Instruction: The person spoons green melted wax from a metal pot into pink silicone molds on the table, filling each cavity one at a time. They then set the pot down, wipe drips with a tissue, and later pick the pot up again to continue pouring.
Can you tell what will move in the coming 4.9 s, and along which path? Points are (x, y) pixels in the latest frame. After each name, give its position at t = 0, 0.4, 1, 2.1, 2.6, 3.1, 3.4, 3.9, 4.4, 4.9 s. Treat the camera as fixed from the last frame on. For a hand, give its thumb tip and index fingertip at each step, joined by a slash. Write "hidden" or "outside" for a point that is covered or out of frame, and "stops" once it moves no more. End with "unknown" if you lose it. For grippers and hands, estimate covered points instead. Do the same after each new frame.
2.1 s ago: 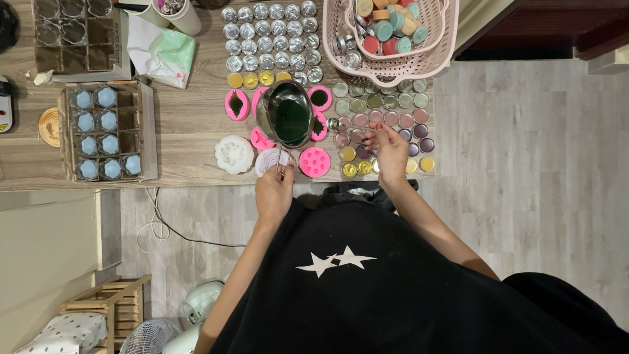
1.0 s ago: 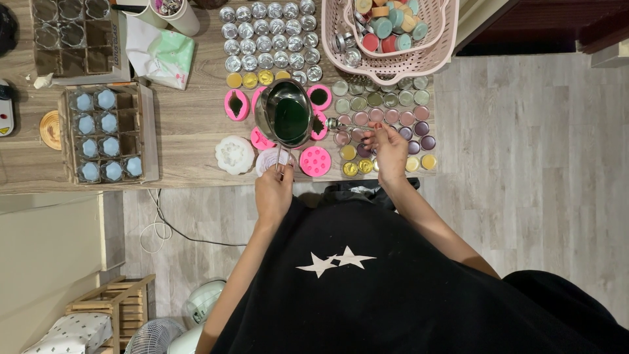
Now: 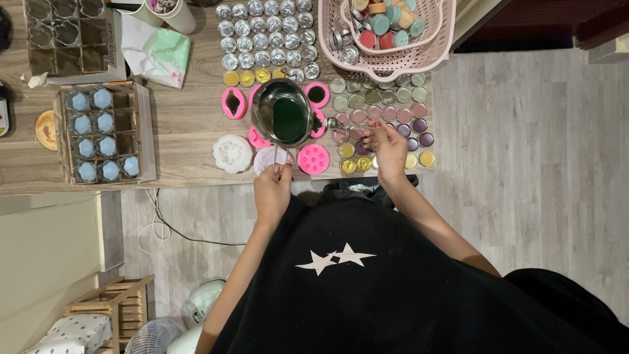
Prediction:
metal pouring pot with green wax: (281, 112) (271, 113) (256, 129) (260, 123) stops
small metal spoon: (352, 126) (352, 127) (325, 137) (318, 139) (315, 140) (320, 137) (322, 133) stops
left hand: (288, 164)/(287, 176) (279, 167)/(282, 183) (268, 178)/(267, 193) (264, 175)/(260, 187) stops
right hand: (378, 125)/(368, 124) (376, 125)/(367, 124) (349, 133)/(340, 133) (331, 140)/(327, 136) (328, 142)/(324, 137) (333, 139)/(329, 135) (335, 136)/(331, 132) stops

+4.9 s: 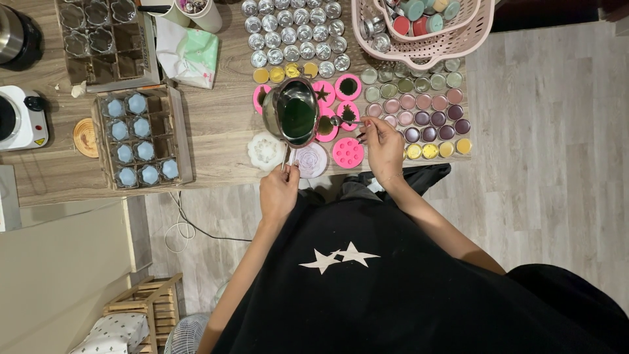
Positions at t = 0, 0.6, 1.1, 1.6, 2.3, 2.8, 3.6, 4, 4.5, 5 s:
metal pouring pot with green wax: (291, 111) (290, 111) (290, 110) (292, 110) (293, 109) (285, 106) (255, 139) (230, 143) (175, 147) (162, 144)
small metal spoon: (353, 121) (353, 122) (353, 123) (353, 123) (354, 123) (352, 129) (363, 134) (366, 140) (342, 161) (224, 141)
left hand: (295, 165)/(292, 176) (295, 164)/(291, 178) (294, 164)/(292, 176) (295, 163)/(293, 173) (295, 163)/(292, 172) (292, 159)/(293, 174) (281, 184)/(288, 196) (253, 190)/(253, 208) (200, 193)/(196, 212) (200, 192)/(199, 210)
right hand: (369, 122)/(363, 120) (369, 123)/(362, 121) (369, 123)/(363, 121) (369, 124)/(363, 121) (369, 123)/(362, 121) (373, 125)/(365, 125) (390, 130)/(381, 131) (393, 143)/(385, 142) (372, 174)/(365, 169) (251, 147)/(246, 139)

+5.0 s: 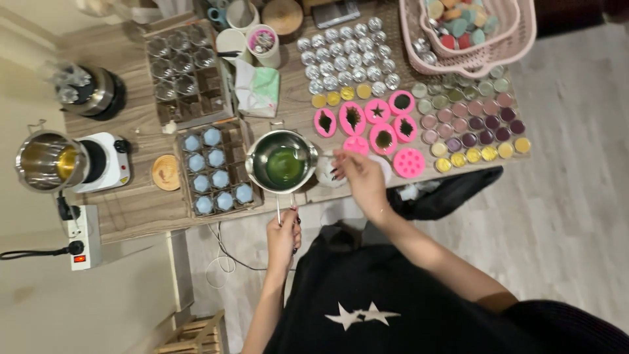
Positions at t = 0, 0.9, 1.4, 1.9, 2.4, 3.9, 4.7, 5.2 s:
metal pouring pot with green wax: (281, 161) (285, 140) (272, 133) stops
small metal spoon: (325, 155) (304, 145) (299, 151) (281, 143) stops
green and white tissue pack: (258, 91) (258, 91) (258, 91) (258, 91) (240, 64) (245, 81) stops
white tissue sheet: hidden hidden hidden hidden (214, 33) (337, 144) (361, 197) (399, 194)
left hand: (294, 207)/(293, 225) (289, 183)/(292, 191) (288, 181)/(285, 186) (237, 77)/(221, 75) (210, 31)/(203, 32) (324, 153)/(324, 138) (359, 199)/(362, 195) (382, 191)/(375, 188)
right hand: (344, 160)/(336, 154) (309, 144)/(304, 137) (307, 152)/(304, 146) (326, 173)/(324, 165) (359, 179)/(354, 173) (361, 153)/(349, 138) (394, 162)/(404, 148) (410, 190)/(406, 191)

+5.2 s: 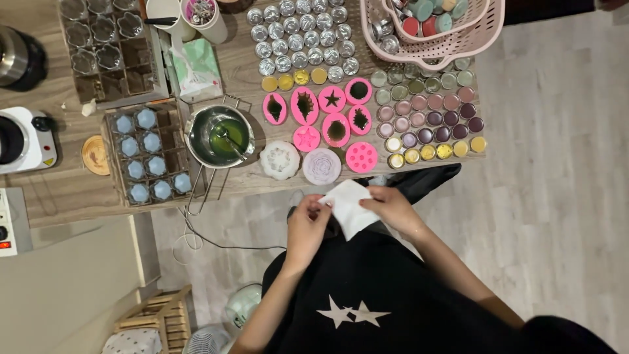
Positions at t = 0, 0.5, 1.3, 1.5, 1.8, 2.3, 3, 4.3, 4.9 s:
white tissue sheet: (351, 207) (387, 202) (378, 196) (360, 188) (341, 174) (319, 184) (293, 204) (286, 206) (280, 210)
round lavender rose mold: (321, 166) (322, 161) (331, 166) (336, 173) (329, 181) (305, 192) (270, 206) (262, 216) (256, 222)
left hand: (331, 206)/(326, 201) (323, 173)/(309, 180) (322, 182)/(314, 183) (324, 192)/(316, 190) (319, 199)/(309, 197) (299, 210)/(287, 205) (245, 195)/(265, 199) (244, 210)/(261, 205) (241, 213)/(269, 225)
right hand: (362, 203)/(360, 203) (395, 194)/(393, 192) (388, 189)/(385, 188) (368, 181)/(358, 180) (363, 160)/(341, 163) (327, 178)/(314, 169) (296, 202)/(287, 190) (294, 194)/(287, 188) (278, 190)/(273, 196)

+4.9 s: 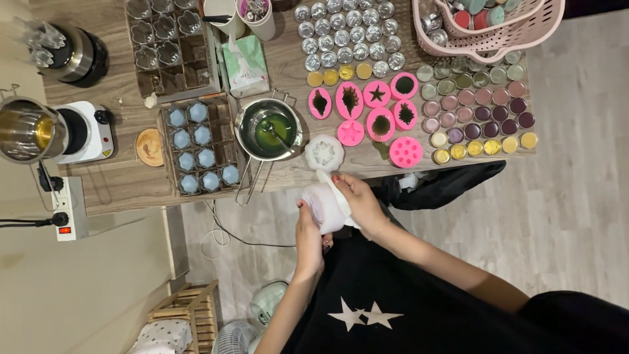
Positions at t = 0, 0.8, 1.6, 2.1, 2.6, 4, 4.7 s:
white tissue sheet: (336, 200) (391, 199) (368, 197) (367, 203) (379, 183) (374, 171) (377, 177)
round lavender rose mold: (322, 207) (272, 173) stops
round pink multi-cavity mold: (405, 152) (405, 152) (403, 153) (403, 150) (407, 162) (391, 183) (400, 191)
left hand: (299, 201)/(324, 215) (260, 174)/(261, 179) (352, 191)/(353, 190) (353, 197)/(354, 197) (365, 180)/(372, 183) (367, 178)/(378, 183) (351, 171)/(363, 175)
right hand: (336, 180)/(328, 186) (397, 185)/(381, 184) (396, 175)/(412, 143) (398, 162)/(412, 136) (405, 181)/(415, 145) (391, 198)/(405, 161) (410, 191)/(400, 178)

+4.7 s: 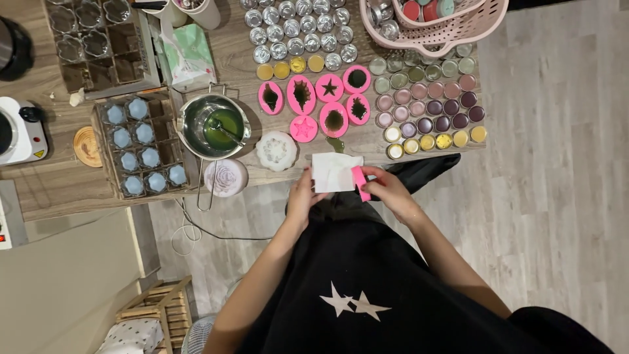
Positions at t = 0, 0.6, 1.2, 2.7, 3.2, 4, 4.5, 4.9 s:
white tissue sheet: (335, 172) (331, 153) (331, 157) stops
round pink multi-cavity mold: (361, 184) (355, 157) (371, 163) (343, 153) (348, 152) (303, 172) (283, 165) (280, 146)
left hand: (307, 169)/(321, 172) (313, 158)/(311, 157) (316, 178)/(303, 162) (314, 193)/(317, 192) (325, 186)/(328, 181) (276, 205)/(279, 198) (247, 209)/(251, 199) (251, 212)/(259, 206)
right hand: (365, 187)/(356, 173) (354, 160)/(354, 149) (364, 177)/(377, 149) (335, 170)/(349, 136) (341, 168)/(361, 136) (302, 194)/(307, 154) (273, 190)/(278, 156) (270, 173)/(281, 138)

